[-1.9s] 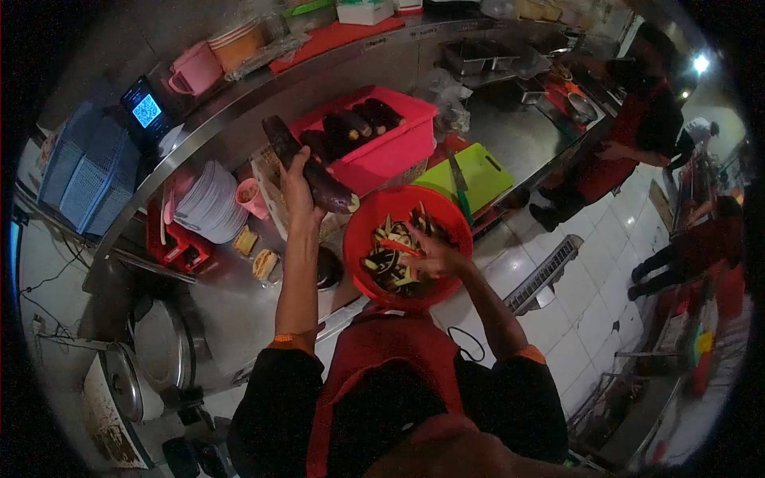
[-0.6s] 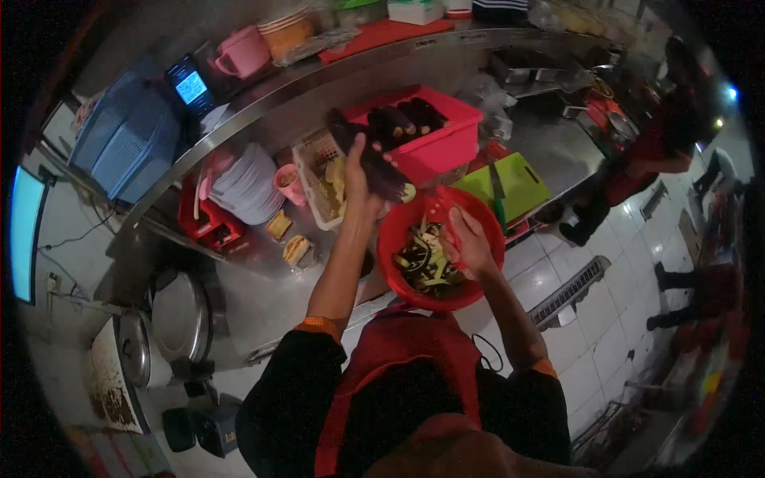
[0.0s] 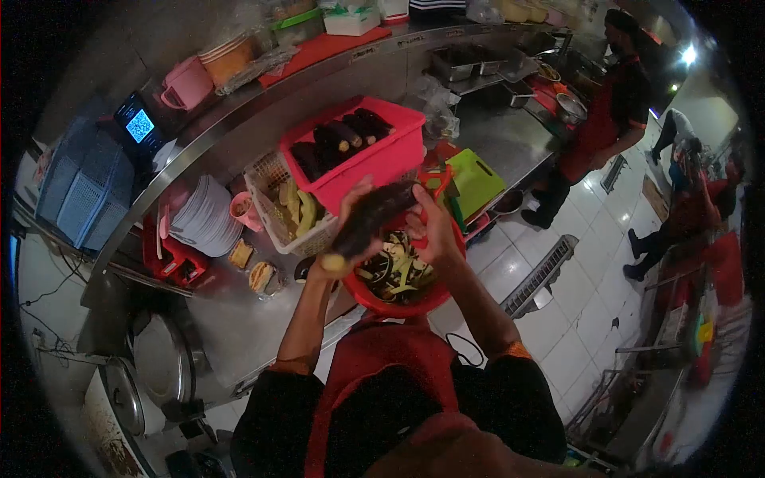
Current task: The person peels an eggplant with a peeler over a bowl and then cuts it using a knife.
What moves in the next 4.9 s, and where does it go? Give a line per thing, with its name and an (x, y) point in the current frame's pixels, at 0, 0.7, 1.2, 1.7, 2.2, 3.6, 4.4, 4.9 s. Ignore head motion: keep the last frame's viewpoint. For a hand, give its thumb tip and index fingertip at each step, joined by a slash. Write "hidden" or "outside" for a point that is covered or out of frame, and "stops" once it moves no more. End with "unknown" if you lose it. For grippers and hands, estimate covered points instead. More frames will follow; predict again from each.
long purple eggplant: (371, 222) (359, 210) (357, 218) (357, 214) (359, 212) (342, 208) (358, 211) (364, 213)
red vegetable peeler: (438, 189) (405, 190) (370, 164) (372, 161) (376, 166) (385, 209) (389, 170) (380, 168)
left hand: (376, 230)/(349, 172) (346, 191)/(370, 199) (340, 189)/(364, 190) (345, 186)/(360, 175) (343, 180)/(362, 172) (320, 183)/(341, 179) (344, 184)/(360, 178) (350, 177)/(363, 172)
right hand: (417, 190)/(407, 198) (408, 213)/(423, 174) (390, 186)/(383, 156) (394, 181)/(388, 151) (398, 189)/(391, 162) (401, 222)/(394, 199) (405, 192)/(400, 162) (392, 189)/(390, 161)

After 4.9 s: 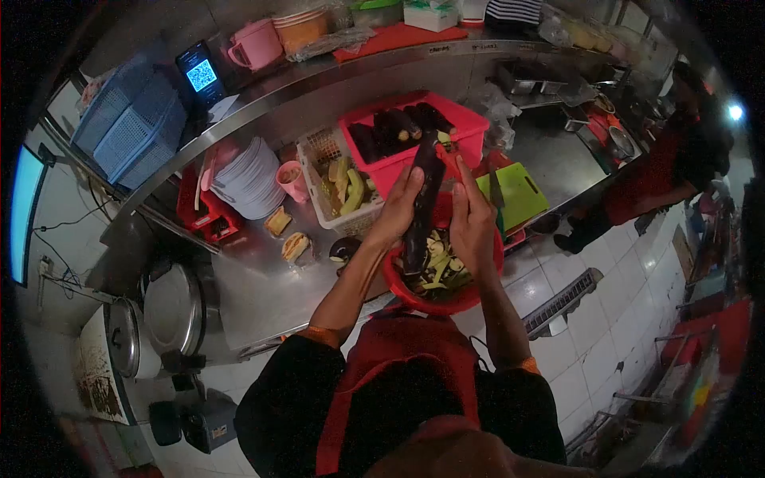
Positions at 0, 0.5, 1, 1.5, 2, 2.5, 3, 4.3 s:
long purple eggplant: (422, 203) (422, 206) (396, 192) (413, 211) (403, 197) (414, 207) stops
red vegetable peeler: (449, 163) (454, 166) (445, 212) (437, 170) (439, 202) (446, 167) (448, 191) (442, 172)
left hand: (417, 165)/(427, 163) (418, 170)/(430, 173) (381, 159)/(403, 176) (404, 177)/(424, 184) (397, 164)/(419, 184) (408, 172)/(429, 179) (401, 167)/(423, 186) (399, 164)/(422, 176)
right hand: (458, 184)/(459, 157) (467, 191)/(464, 164) (452, 233)/(453, 210) (449, 195)/(449, 165) (454, 220)/(454, 193) (458, 192)/(458, 163) (461, 214)/(463, 188) (456, 195)/(456, 168)

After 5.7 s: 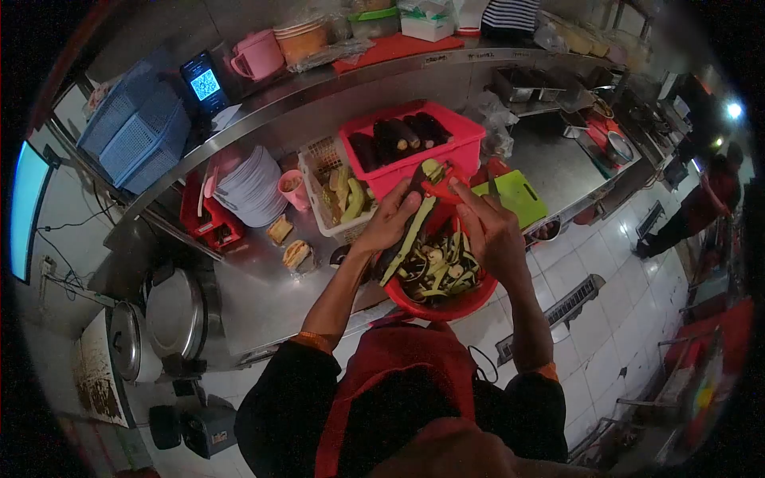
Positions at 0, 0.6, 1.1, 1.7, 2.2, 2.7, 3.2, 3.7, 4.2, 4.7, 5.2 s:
long purple eggplant: (408, 221) (411, 216) (436, 223) (414, 192) (401, 169) (400, 187) (420, 202) (388, 166) (410, 204) (414, 215) (410, 212)
red vegetable peeler: (443, 189) (444, 179) (455, 187) (461, 220) (438, 239) (451, 235) (437, 194) (432, 284) (451, 226) (448, 190) (451, 203)
left hand: (416, 195)/(423, 176) (417, 179)/(425, 169) (434, 180)/(440, 180) (408, 153)/(417, 149) (378, 130)/(389, 132) (383, 148)/(396, 148) (403, 155)/(411, 150) (358, 135)/(369, 132) (402, 170)/(426, 180) (422, 197)/(423, 174) (411, 177)/(402, 169)
right hand: (461, 212)/(457, 184) (461, 199)/(457, 171) (464, 208)/(465, 185) (469, 237)/(467, 218) (446, 253)/(445, 231) (463, 253)/(461, 231) (447, 216)/(446, 188) (441, 294)/(434, 276) (464, 247)/(465, 221) (465, 207)/(460, 181) (463, 221)/(460, 197)

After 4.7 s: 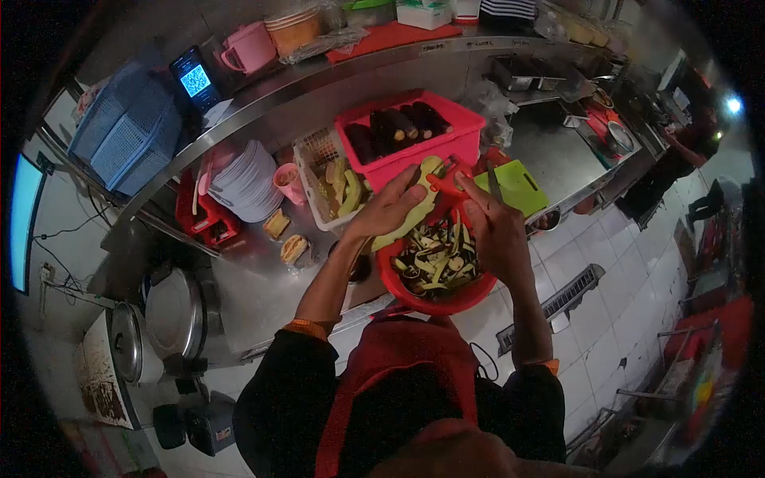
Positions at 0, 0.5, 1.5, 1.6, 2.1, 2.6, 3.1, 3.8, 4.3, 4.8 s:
long purple eggplant: (412, 209) (408, 206) (405, 199) (413, 204) (422, 202) (398, 167) (411, 204) (418, 211) (425, 225) (414, 212)
red vegetable peeler: (448, 184) (452, 197) (445, 216) (454, 196) (440, 198) (451, 257) (450, 247) (452, 193) (474, 219) (452, 203)
left hand: (421, 190)/(422, 166) (409, 170)/(400, 161) (394, 153)/(407, 157) (410, 162)/(426, 171) (412, 149)/(426, 147) (354, 119)/(389, 124) (392, 162)/(424, 188) (424, 204)/(433, 183) (443, 217)/(436, 207) (422, 203)/(412, 196)
right hand: (466, 202)/(460, 174) (463, 216)/(460, 191) (460, 231)/(457, 208) (469, 212)/(467, 187) (452, 213)/(450, 189) (460, 275)/(462, 252) (459, 269)/(467, 240) (469, 207)/(464, 181) (481, 239)/(481, 216) (465, 219)/(462, 194)

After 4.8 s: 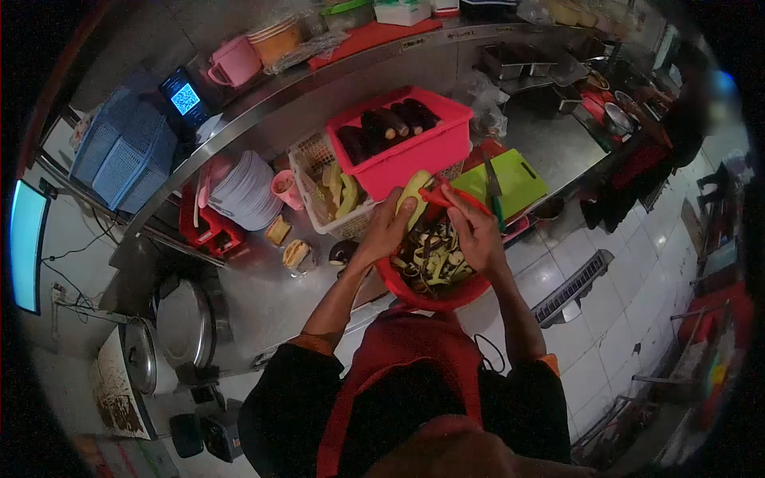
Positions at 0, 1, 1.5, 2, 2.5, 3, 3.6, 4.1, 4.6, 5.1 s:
long purple eggplant: (404, 209) (413, 209) (422, 208) (401, 194) (396, 203) (414, 211) (405, 203) (397, 201) (390, 195) (415, 202)
red vegetable peeler: (439, 197) (442, 178) (446, 184) (452, 221) (444, 213) (442, 181) (452, 216) (430, 226) (439, 228) (435, 180)
left hand: (410, 200)/(402, 193) (411, 181)/(413, 174) (421, 169)/(433, 164) (394, 156)/(410, 152) (388, 173)/(405, 170) (409, 185)/(422, 177) (400, 173)/(407, 165) (390, 170)/(397, 166) (382, 164)/(388, 157) (412, 159)/(425, 159)
right hand: (452, 213)/(448, 188) (454, 195)/(451, 169) (460, 203)/(459, 176) (464, 231)/(462, 206) (460, 233)/(455, 215) (462, 200)/(457, 170) (466, 233)/(464, 209) (447, 238)/(442, 213) (454, 238)/(447, 218) (446, 199)/(446, 171)

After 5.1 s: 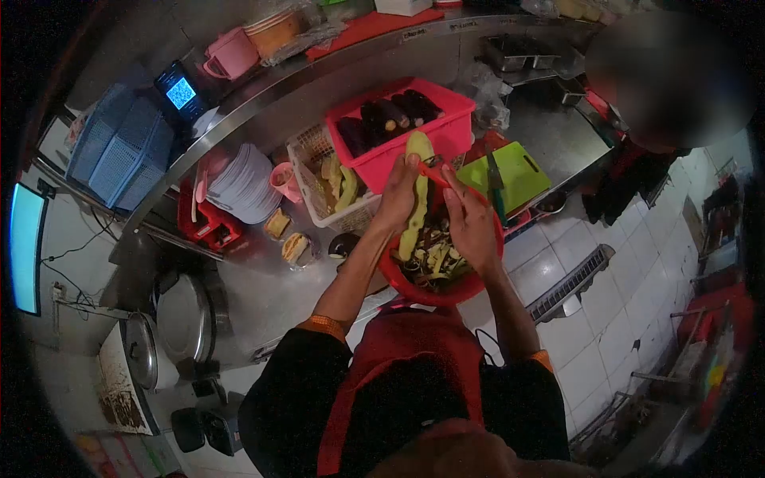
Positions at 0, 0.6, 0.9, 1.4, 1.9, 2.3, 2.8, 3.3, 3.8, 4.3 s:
long purple eggplant: (416, 196) (422, 187) (420, 195) (388, 174) (401, 199) (384, 184) (377, 192) (383, 207) (397, 210) (408, 215)
red vegetable peeler: (436, 174) (449, 198) (439, 202) (466, 226) (449, 206) (410, 222) (457, 235) (445, 212) (419, 181) (434, 186)
left hand: (413, 152)/(426, 152) (412, 146)/(414, 140) (403, 142)/(406, 144) (350, 131)/(377, 132) (382, 163)/(411, 176) (361, 147)/(386, 144) (355, 155)/(382, 164) (360, 169)/(389, 180) (390, 179)/(406, 170) (403, 179)/(419, 176)
right hand: (448, 194)/(447, 165) (463, 215)/(461, 193) (450, 222)/(447, 200) (476, 243)/(480, 217) (463, 223)/(465, 197) (430, 231)/(427, 209) (464, 249)/(470, 220) (455, 231)/(468, 199) (435, 201)/(432, 170) (447, 205)/(446, 179)

